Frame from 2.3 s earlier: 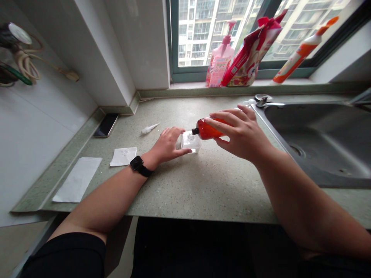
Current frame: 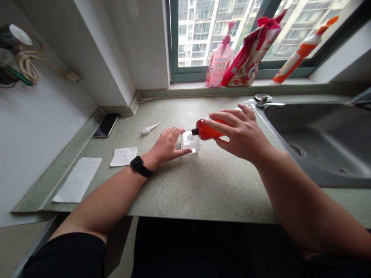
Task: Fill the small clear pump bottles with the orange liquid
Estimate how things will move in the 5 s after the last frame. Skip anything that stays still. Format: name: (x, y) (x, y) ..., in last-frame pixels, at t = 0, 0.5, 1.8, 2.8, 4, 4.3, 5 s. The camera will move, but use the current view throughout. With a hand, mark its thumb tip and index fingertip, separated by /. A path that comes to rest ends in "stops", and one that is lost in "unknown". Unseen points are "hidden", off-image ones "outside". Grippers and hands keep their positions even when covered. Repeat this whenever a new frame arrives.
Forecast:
orange liquid bottle with black neck: (215, 127) (215, 127) (214, 128) (215, 123) (224, 120) (218, 122) (215, 126)
small clear square bottle: (190, 142) (190, 142) (190, 142) (190, 142) (189, 139) (184, 136) (179, 134)
left hand: (191, 151)/(187, 133) (191, 151)/(186, 133) (191, 151)/(186, 133) (191, 151)/(186, 133) (187, 149)/(182, 133) (184, 143)/(178, 129) (178, 140)/(173, 128)
right hand: (215, 135)/(201, 122) (215, 135)/(201, 122) (216, 136)/(201, 122) (213, 133)/(215, 106) (220, 126)/(233, 100) (216, 129)/(228, 104) (211, 134)/(224, 105)

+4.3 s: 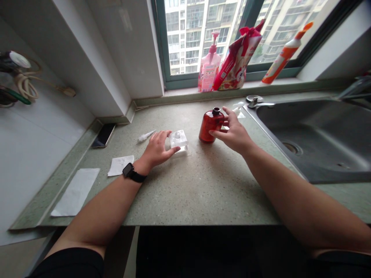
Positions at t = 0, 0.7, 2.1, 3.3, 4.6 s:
small folded white tissue: (120, 165) (120, 165) (120, 165) (150, 160) (192, 145)
left hand: (179, 148)/(173, 134) (173, 146)/(168, 134) (132, 119)/(130, 126) (155, 152)/(153, 152) (177, 151)/(169, 133)
right hand: (209, 133)/(219, 107) (205, 138)/(216, 109) (211, 141)/(218, 113) (195, 154)/(188, 145) (196, 144)/(188, 142)

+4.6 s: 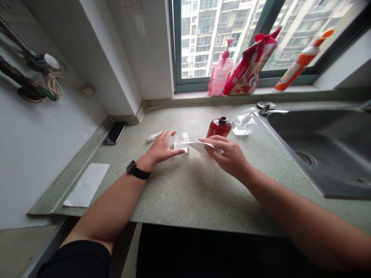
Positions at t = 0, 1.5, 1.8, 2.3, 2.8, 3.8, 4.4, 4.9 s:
small clear square bottle: (181, 143) (191, 148) (191, 148) (190, 147) (189, 145) (190, 148) (193, 151) (190, 148)
small folded white tissue: (203, 147) (200, 138) (199, 139) (198, 138) (198, 137) (204, 138) (198, 140) (198, 138)
left hand: (185, 152)/(177, 134) (195, 159)/(188, 140) (195, 160)/(189, 140) (196, 159)/(188, 140) (194, 156)/(185, 138) (196, 159)/(188, 140) (196, 163)/(193, 143) (196, 159)/(189, 140)

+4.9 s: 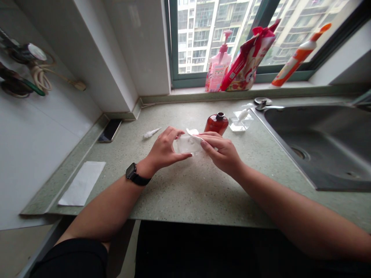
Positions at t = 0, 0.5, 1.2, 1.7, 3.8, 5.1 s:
small clear square bottle: (187, 144) (185, 142) (181, 139) (174, 135) (173, 133) (180, 135)
small folded white tissue: (194, 134) (193, 135) (203, 141) (205, 137) (198, 148) (197, 162)
left hand: (193, 156)/(186, 137) (191, 153)/(183, 136) (188, 148)/(177, 133) (176, 143)/(167, 130) (176, 141)/(166, 128) (194, 152)/(188, 155)
right hand: (200, 143)/(191, 142) (199, 143)/(191, 139) (208, 134)/(201, 138) (212, 130)/(205, 133) (195, 160)/(193, 162) (193, 151)/(193, 150)

